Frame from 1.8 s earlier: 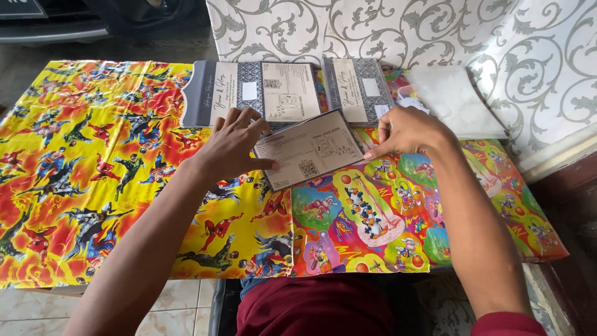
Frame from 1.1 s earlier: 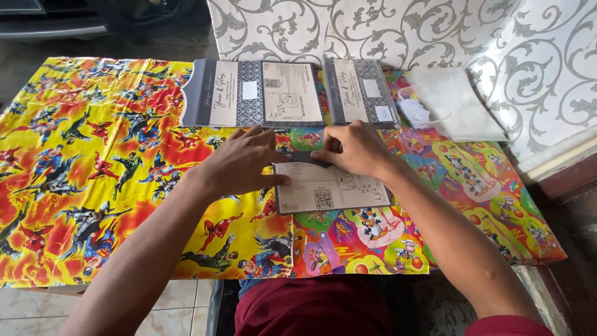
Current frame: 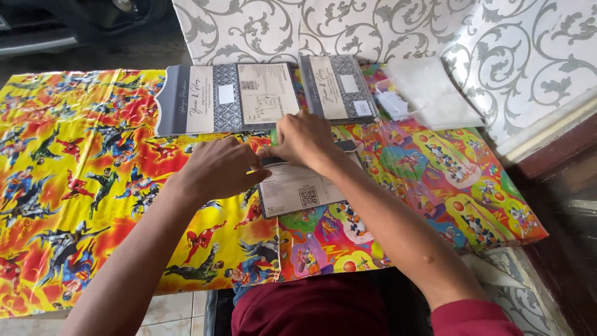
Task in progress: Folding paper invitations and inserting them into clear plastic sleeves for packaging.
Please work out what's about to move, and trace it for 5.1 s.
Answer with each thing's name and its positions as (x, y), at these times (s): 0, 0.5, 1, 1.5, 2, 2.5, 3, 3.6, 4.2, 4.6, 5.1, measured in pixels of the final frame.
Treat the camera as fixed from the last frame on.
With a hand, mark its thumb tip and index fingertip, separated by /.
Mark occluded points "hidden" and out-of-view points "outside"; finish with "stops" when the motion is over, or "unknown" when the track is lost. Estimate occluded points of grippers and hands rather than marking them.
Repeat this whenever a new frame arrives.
left hand: (270, 175)/(259, 169) (268, 171)/(256, 172) (250, 172)/(256, 174) (243, 174)/(258, 175) (246, 175)/(259, 174) (260, 173)/(257, 169) (264, 177)/(256, 173) (265, 175)/(256, 173) (262, 180)/(259, 175) stops
right hand: (260, 155)/(287, 152) (313, 151)/(339, 139) (353, 142)/(368, 138) (258, 159)/(279, 162) (251, 152)/(275, 160) (256, 151)/(284, 157) (296, 150)/(319, 147) (347, 142)/(368, 140) (292, 157)/(316, 150) (249, 154)/(279, 159) (252, 152)/(278, 158)

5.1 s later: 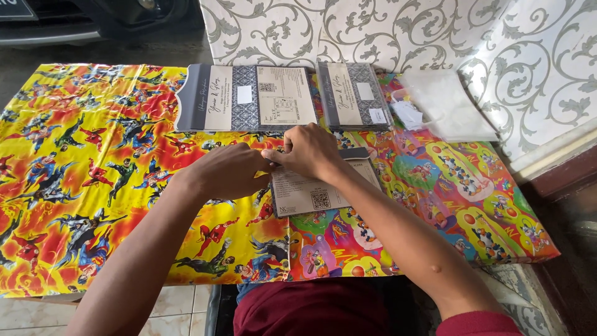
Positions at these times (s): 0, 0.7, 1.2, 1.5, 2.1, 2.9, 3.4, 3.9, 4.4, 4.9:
folded navy and beige invitation: (325, 182) (326, 182) (327, 181) (327, 182) (306, 138) (314, 156) (316, 160) (321, 162) (320, 137) (319, 151)
left hand: (275, 179)/(274, 175) (281, 180)/(273, 176) (278, 178)/(271, 175) (282, 171)/(275, 164) (270, 131)/(269, 122) (300, 177)/(297, 165) (295, 186)/(288, 151) (299, 181)/(298, 149) (285, 155)/(287, 124) (283, 160)/(288, 130)
right hand: (268, 152)/(293, 160) (324, 149)/(342, 148) (367, 151)/(387, 144) (338, 159)/(343, 147) (329, 119)/(335, 112) (331, 177)/(345, 166) (304, 201)/(326, 186) (307, 211)/(322, 185) (301, 187)/(317, 178) (299, 206)/(310, 188)

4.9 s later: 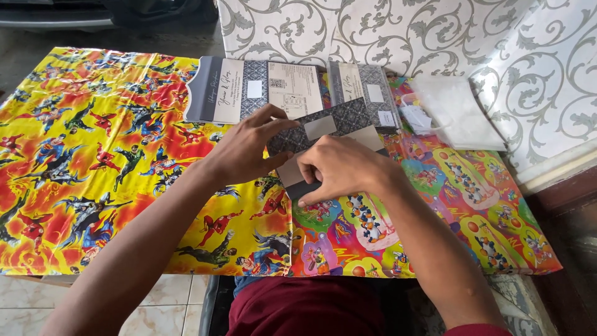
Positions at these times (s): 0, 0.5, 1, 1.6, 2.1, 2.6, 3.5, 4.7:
folded navy and beige invitation: (326, 149) (322, 134) (305, 122) (318, 145) (324, 153) (309, 154) (311, 159) (316, 175)
left hand: (289, 155)/(296, 126) (288, 138)/(283, 95) (268, 120)/(263, 96) (282, 158)/(278, 120) (279, 164)/(282, 127) (271, 174)/(268, 132) (287, 191)/(282, 139) (281, 196)/(290, 153)
right hand: (304, 202)/(315, 185) (307, 183)/(313, 168) (306, 158)/(311, 154) (326, 171)/(319, 174) (329, 180)/(315, 179) (301, 199)/(306, 188) (296, 203)/(315, 183) (328, 164)/(351, 161)

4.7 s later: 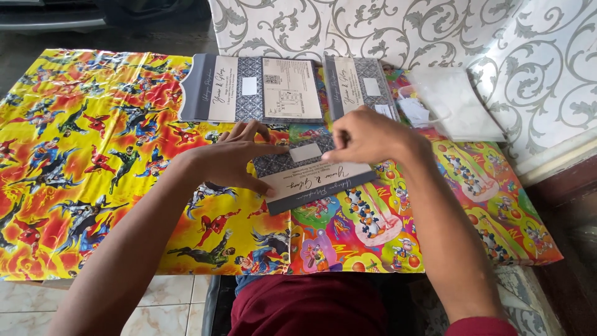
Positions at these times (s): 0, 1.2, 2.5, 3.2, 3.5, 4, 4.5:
folded navy and beige invitation: (312, 172) (315, 165) (314, 164) (325, 181) stops
left hand: (278, 193)/(287, 149) (276, 182)/(287, 150) (277, 184)/(286, 147) (278, 185)/(289, 166) stops
right hand: (325, 160)/(348, 156) (265, 202)/(307, 194) (379, 178)/(384, 164) (275, 139)/(301, 150) (273, 139)/(297, 149) (304, 148)/(329, 148) (381, 158)/(404, 153)

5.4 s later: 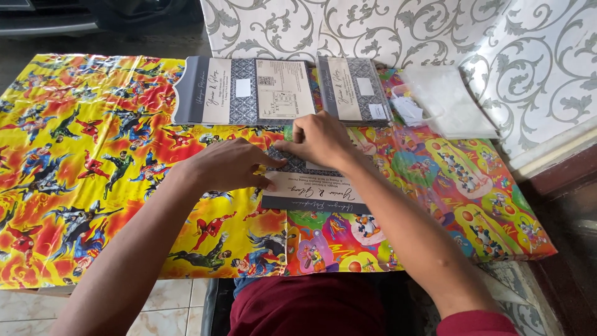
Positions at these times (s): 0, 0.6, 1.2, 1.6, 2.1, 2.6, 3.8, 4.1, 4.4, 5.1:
folded navy and beige invitation: (319, 181) (321, 182) (322, 182) (313, 180) (299, 168) (269, 121) stops
clear plastic sleeve: hidden hidden hidden hidden hidden (448, 101) (319, 108) (308, 119) (307, 108) (305, 100)
left hand: (274, 188)/(283, 168) (275, 188)/(284, 167) (273, 186)/(285, 166) (302, 186)/(294, 143) (282, 166)/(274, 144) (263, 132)/(234, 124) (275, 125)/(273, 118) (260, 113)/(256, 109) (255, 106)/(256, 99) (237, 96)/(255, 105)
right hand: (273, 145)/(301, 147) (277, 145)/(301, 145) (375, 159)/(377, 146) (438, 96)/(448, 87) (457, 93)/(460, 110) (465, 112)/(466, 113) (372, 82)/(344, 113) (412, 67)/(341, 101) (345, 116)/(339, 110) (356, 95)/(352, 94)

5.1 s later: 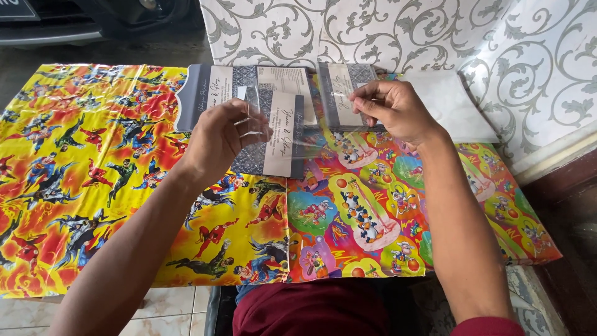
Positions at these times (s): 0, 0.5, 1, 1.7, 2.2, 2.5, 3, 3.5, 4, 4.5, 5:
clear plastic sleeve: (306, 107) (307, 104) (294, 92) (287, 109) (276, 91) (288, 80) (259, 111) (235, 137) (237, 145) stops
left hand: (239, 105)/(256, 113) (253, 111)/(263, 111) (224, 88)/(232, 92) (246, 100)/(245, 100) (254, 108)/(238, 84) (260, 113)/(236, 76) (254, 130)/(226, 85) (284, 94)/(255, 77) (262, 97)/(251, 79) (255, 99)/(272, 102) (250, 106)/(261, 96)
right hand: (356, 101)/(352, 100) (353, 102)/(352, 102) (355, 90)/(350, 89) (314, 121)/(330, 94) (299, 111)/(297, 104) (317, 100)/(314, 81) (313, 108)/(306, 108) (286, 129)/(280, 128) (290, 131)/(284, 123) (289, 130)/(287, 123) (293, 133)/(290, 113)

